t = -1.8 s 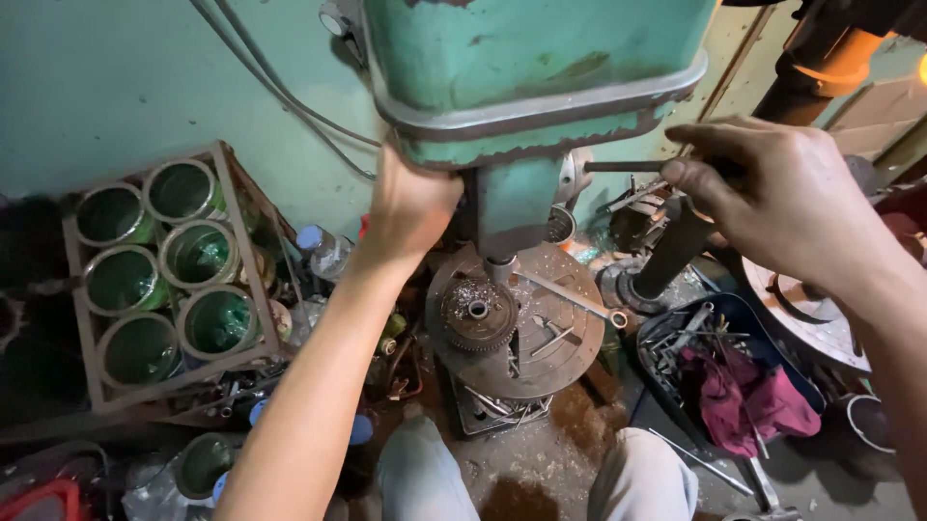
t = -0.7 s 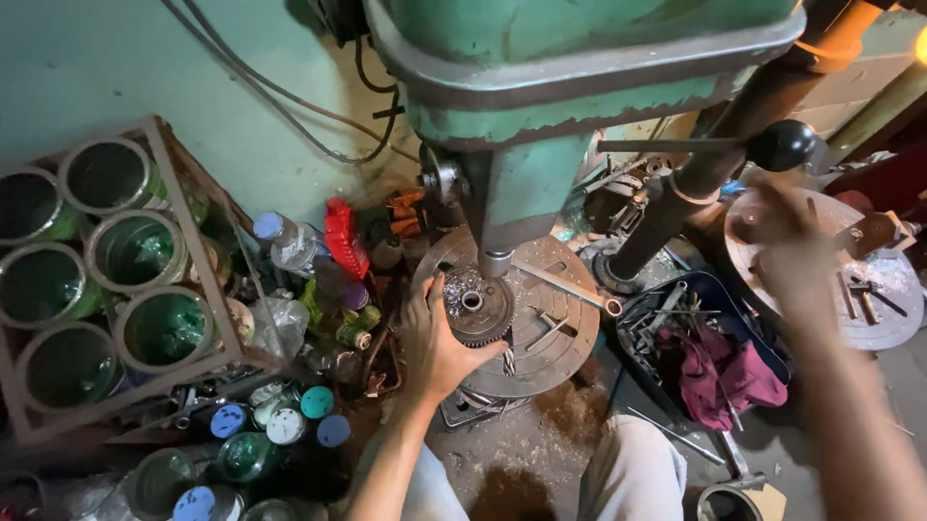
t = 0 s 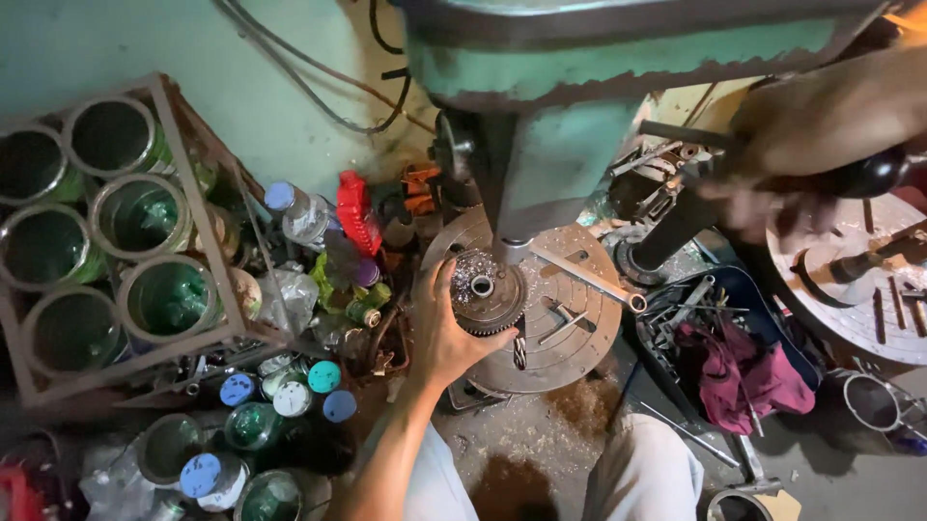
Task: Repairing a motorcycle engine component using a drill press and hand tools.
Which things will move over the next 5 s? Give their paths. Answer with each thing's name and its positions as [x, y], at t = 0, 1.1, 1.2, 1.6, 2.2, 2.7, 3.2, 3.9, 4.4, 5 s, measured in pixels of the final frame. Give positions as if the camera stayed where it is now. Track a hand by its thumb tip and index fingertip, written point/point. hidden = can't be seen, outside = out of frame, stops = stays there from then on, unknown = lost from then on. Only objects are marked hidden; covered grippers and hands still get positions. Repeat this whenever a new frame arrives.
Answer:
drill press feed lever with black knob: [724, 142] [667, 193] [665, 194] [664, 195] [674, 190] [681, 193] [664, 196] [669, 203] [657, 199] [650, 203]
right hand: [703, 185]/[756, 238] [670, 236]/[648, 246] [666, 236]/[647, 248] [661, 235]/[643, 249] [660, 227]/[647, 245] [672, 239]/[651, 247] [644, 245]/[638, 247] [652, 237]/[641, 242] [660, 234]/[641, 232] [650, 234]/[637, 234]

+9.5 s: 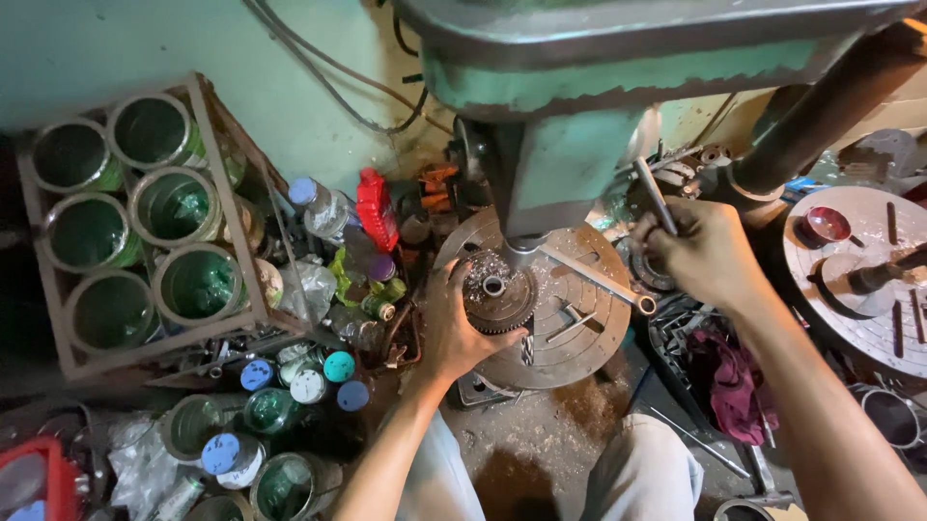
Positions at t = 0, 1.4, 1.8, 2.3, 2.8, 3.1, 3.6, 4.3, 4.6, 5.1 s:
steel combination wrench: [594, 275] [591, 255] [591, 272] stops
drill press feed lever with black knob: [660, 207] [754, 128] [754, 128] [764, 137] [680, 196] [673, 200] [674, 205] [664, 203] [669, 199] [674, 196]
left hand: [526, 328]/[468, 263] [508, 330]/[444, 260] [517, 334]/[467, 257] [525, 342]/[462, 259] [524, 338]/[456, 263] [520, 336]/[460, 265] stops
right hand: [657, 240]/[635, 241] [607, 288]/[612, 262] [627, 253]/[626, 242] [754, 159]/[758, 185] [665, 227]/[671, 228] [685, 242]/[648, 233] [680, 242]/[644, 245] [668, 234]/[650, 243] [663, 234]/[665, 233] [678, 236]/[658, 250]

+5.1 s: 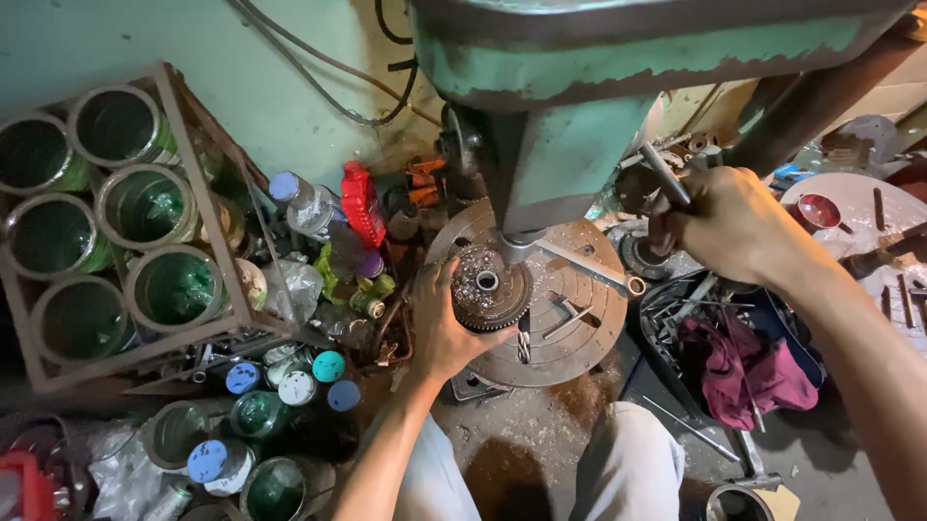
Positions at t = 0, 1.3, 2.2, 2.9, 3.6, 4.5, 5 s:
drill press feed lever with black knob: [674, 185] [663, 188] [657, 196] stops
right hand: [679, 226]/[659, 241] [658, 235]/[661, 239] [659, 227]/[639, 223] [664, 229]/[637, 218] [665, 228]/[638, 215] [649, 225]/[654, 232] [648, 224]/[656, 230]

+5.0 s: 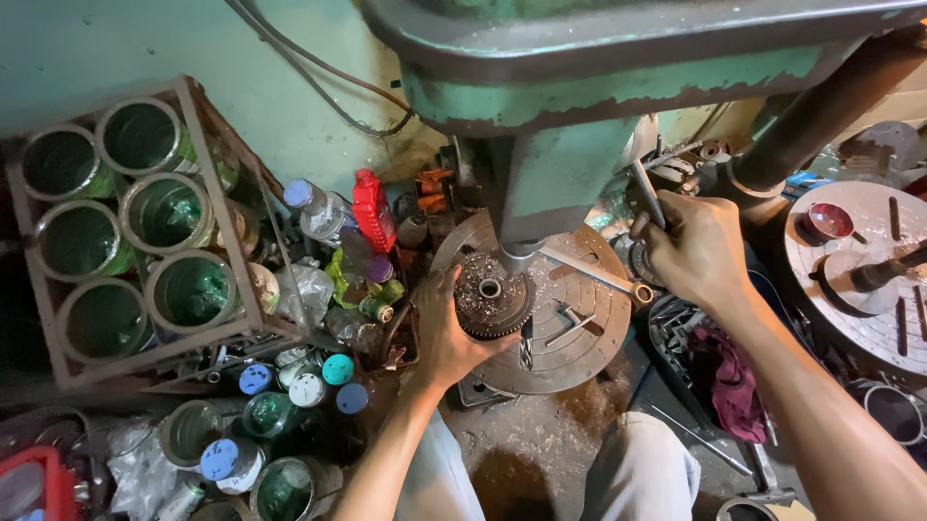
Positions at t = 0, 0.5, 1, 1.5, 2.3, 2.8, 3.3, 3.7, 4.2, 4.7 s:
round metal clutch gear: [492, 295] [492, 295] [492, 295] [493, 294] [497, 291] [464, 299] [466, 301] [464, 306] [494, 295] [496, 299]
steel combination wrench: [594, 271] [594, 271] [594, 271] [594, 271] [578, 264] [607, 288] [588, 287] [602, 278] [569, 269] [586, 282]
drill press feed lever with black knob: [652, 205] [651, 205] [651, 204] [651, 203] [768, 136] stops
left hand: [521, 341]/[460, 268] [522, 339]/[459, 265] [521, 338]/[461, 266] [521, 337]/[461, 263] [522, 331]/[467, 261] [486, 342]/[433, 270] [474, 349]/[433, 269] [468, 355]/[428, 276] [507, 343]/[463, 268] [518, 338]/[464, 268]
right hand: [649, 233]/[657, 239] [646, 232]/[666, 245] [648, 232]/[667, 242] [648, 233]/[661, 242] [580, 274]/[581, 254] [636, 307]/[649, 311] [613, 299]/[623, 311] [623, 302]/[632, 293] [575, 260]/[578, 259] [827, 138]/[802, 113]

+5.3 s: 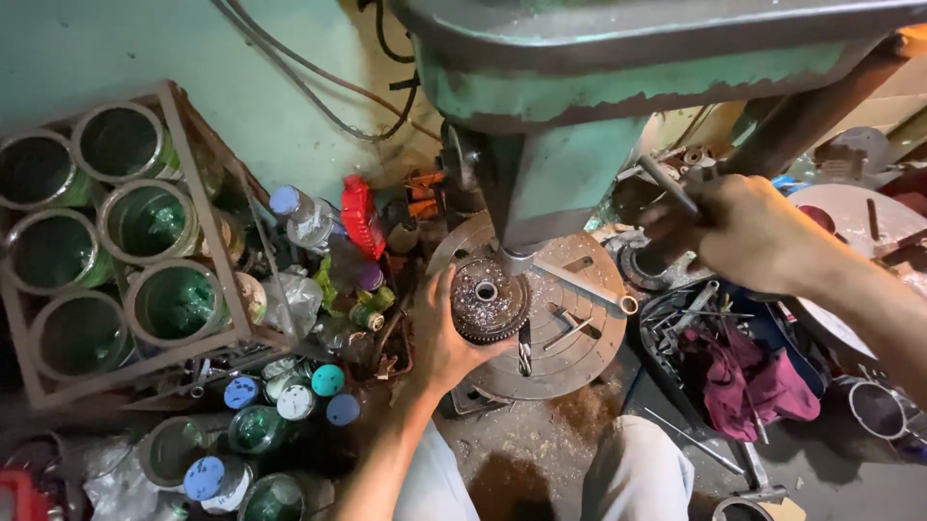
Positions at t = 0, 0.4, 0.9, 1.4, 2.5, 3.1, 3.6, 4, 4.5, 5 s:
drill press feed lever with black knob: [679, 195] [676, 201] [672, 205] [666, 205] [677, 200] [667, 207] [658, 209] stops
right hand: [690, 236]/[649, 223] [687, 242]/[653, 242] [678, 246]/[647, 244] [672, 239]/[643, 242] [665, 238]/[649, 246] [677, 243]/[658, 234] [653, 244]/[648, 248] [656, 247]/[656, 247] [648, 240]/[661, 250] [649, 243]/[659, 249]

